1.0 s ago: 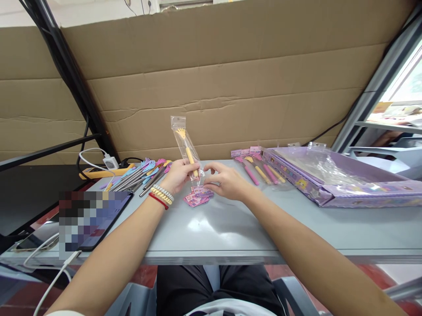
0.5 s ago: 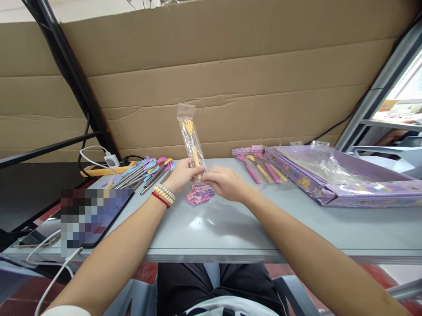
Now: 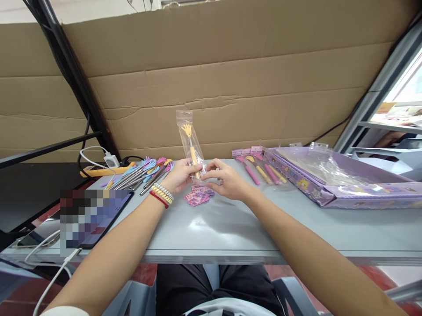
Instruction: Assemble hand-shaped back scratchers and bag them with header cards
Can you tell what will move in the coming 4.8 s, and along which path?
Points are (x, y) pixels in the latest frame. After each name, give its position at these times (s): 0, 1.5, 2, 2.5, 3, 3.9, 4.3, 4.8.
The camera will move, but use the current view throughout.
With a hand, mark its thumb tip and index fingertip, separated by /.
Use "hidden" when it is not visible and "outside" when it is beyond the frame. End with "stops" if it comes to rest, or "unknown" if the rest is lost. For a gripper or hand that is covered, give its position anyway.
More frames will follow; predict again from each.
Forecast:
yellow back scratcher in clear bag: (192, 149) (191, 147) (197, 150) (206, 169) (207, 162) (203, 155) stops
left hand: (207, 166)/(203, 166) (210, 167)/(204, 167) (213, 175)/(208, 172) (212, 182)/(208, 184) (213, 181)/(207, 181) (211, 177)/(201, 175) (213, 177)/(203, 175) (213, 175)/(205, 173)
right hand: (206, 184)/(201, 181) (208, 172)/(216, 183) (206, 174)/(211, 172) (206, 183)/(215, 184) (207, 181)/(214, 185) (210, 178)/(214, 183) (210, 177)/(212, 181) (210, 177)/(211, 176)

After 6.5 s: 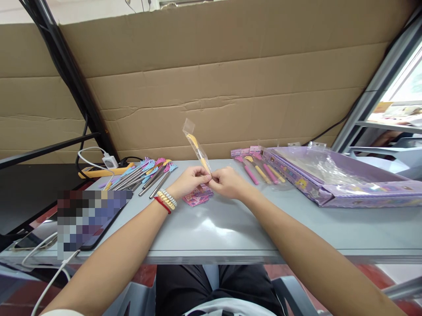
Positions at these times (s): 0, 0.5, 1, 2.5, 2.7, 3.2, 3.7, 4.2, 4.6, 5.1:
yellow back scratcher in clear bag: (199, 152) (243, 152) (254, 163) (200, 143) (206, 145) (183, 143) (175, 138) (205, 155) (207, 158) (210, 161)
pink header card: hidden hidden hidden hidden hidden (201, 188) (200, 188) (213, 168) (226, 155) (231, 155)
left hand: (215, 177)/(210, 180) (211, 179)/(208, 180) (208, 182)/(206, 182) (214, 169)/(214, 170) (211, 168)/(209, 174) (199, 156)/(192, 166) (193, 158)/(183, 164) (193, 175)/(185, 179) (193, 177)/(186, 181) (194, 178)/(190, 183)
right hand: (210, 182)/(219, 189) (242, 166)/(247, 169) (252, 175)/(259, 178) (205, 176)/(208, 185) (202, 182)/(203, 190) (206, 178)/(201, 178) (201, 193)/(203, 187) (217, 169)/(218, 173) (228, 159)/(231, 163) (231, 159)/(231, 163)

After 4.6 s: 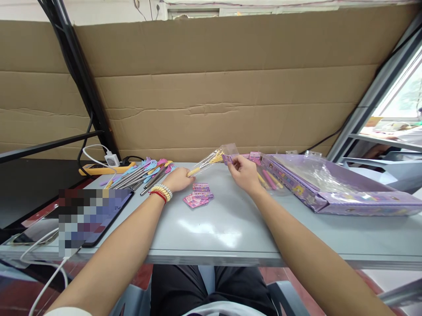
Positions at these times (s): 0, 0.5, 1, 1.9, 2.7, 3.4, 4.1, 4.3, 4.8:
pink header card: (228, 159) (231, 159) (235, 157) (241, 155) (241, 156) (235, 155) (232, 151) (231, 143) (225, 131)
left hand: (194, 179)/(187, 182) (195, 180)/(190, 185) (197, 182)/(192, 187) (190, 180)/(189, 183) (189, 179)/(188, 183) (189, 180)/(188, 183) (192, 180)/(189, 184) (197, 181)/(191, 183) (211, 186)/(204, 184)
right hand: (229, 163)/(232, 167) (232, 163)/(232, 167) (241, 161)/(242, 165) (240, 159)/(246, 153) (241, 160)/(246, 156) (240, 158)/(238, 158) (237, 159)/(240, 161) (227, 166)/(230, 169) (206, 184)/(201, 176)

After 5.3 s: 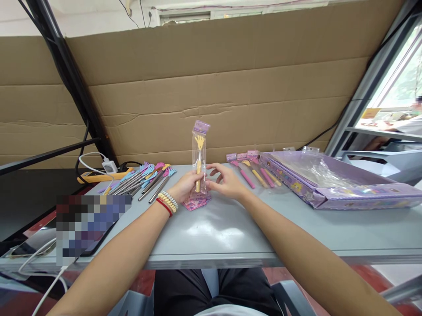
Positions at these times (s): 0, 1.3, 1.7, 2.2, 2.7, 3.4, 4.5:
yellow back scratcher in clear bag: (199, 160) (184, 152) (197, 167) (199, 165) (202, 170) (201, 163) (253, 168)
pink header card: (201, 127) (162, 127) (182, 151) (187, 149) (192, 154) (185, 144) (242, 155)
left hand: (207, 175)/(207, 177) (211, 177)/(209, 174) (209, 174)/(208, 174) (206, 177)/(207, 182) (207, 173)/(209, 182) (212, 170)/(217, 184) (203, 172)/(203, 177)
right hand: (206, 183)/(204, 171) (207, 178)/(212, 182) (205, 175)/(209, 176) (203, 183)/(204, 170) (206, 177)/(206, 170) (204, 187)/(219, 186) (251, 172)/(255, 172)

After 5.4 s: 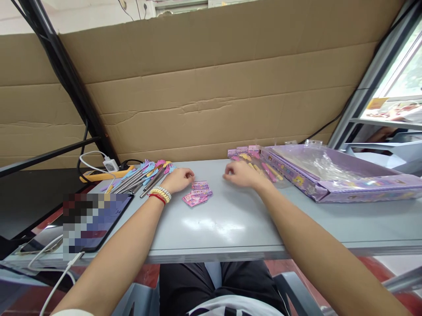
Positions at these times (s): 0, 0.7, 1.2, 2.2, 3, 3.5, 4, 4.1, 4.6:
blue back scratcher with metal shaft: (164, 177) (168, 173) (185, 167) (214, 166) (221, 169) (218, 173) (215, 175) stops
left hand: (194, 178)/(194, 178) (170, 176)/(167, 175) (184, 174)/(181, 175) (197, 176)/(198, 177) (202, 186)/(197, 182) (201, 189)/(196, 187) stops
right hand: (226, 176)/(228, 177) (218, 188)/(220, 188) (217, 182)/(210, 171) (216, 184)/(209, 163) (218, 173)/(214, 175) (222, 181)/(216, 179) stops

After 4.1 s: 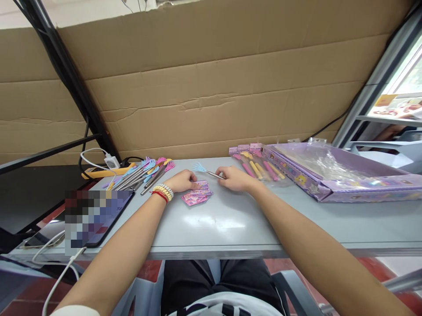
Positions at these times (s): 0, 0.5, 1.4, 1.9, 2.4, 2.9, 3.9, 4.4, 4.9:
blue back scratcher with metal shaft: (214, 175) (214, 174) (211, 176) (214, 176) (218, 169) (218, 163) (219, 163) (219, 160) (216, 165)
pink header card: (202, 184) (202, 184) (198, 179) (199, 179) (196, 172) (202, 178) (213, 176) (208, 173) (200, 182)
left hand: (201, 188)/(195, 185) (201, 187)/(195, 184) (199, 187)/(193, 180) (198, 183)/(194, 178) (195, 170)/(197, 173) (200, 173)/(202, 176) (203, 172)/(200, 182) (206, 174)/(208, 175) (195, 181)/(199, 176)
right hand: (221, 181)/(216, 179) (222, 180)/(217, 178) (219, 183)/(217, 182) (218, 181)/(223, 183) (217, 175)/(225, 178) (221, 171)/(225, 173) (217, 175)/(226, 172) (209, 173)/(223, 174) (213, 171)/(227, 176)

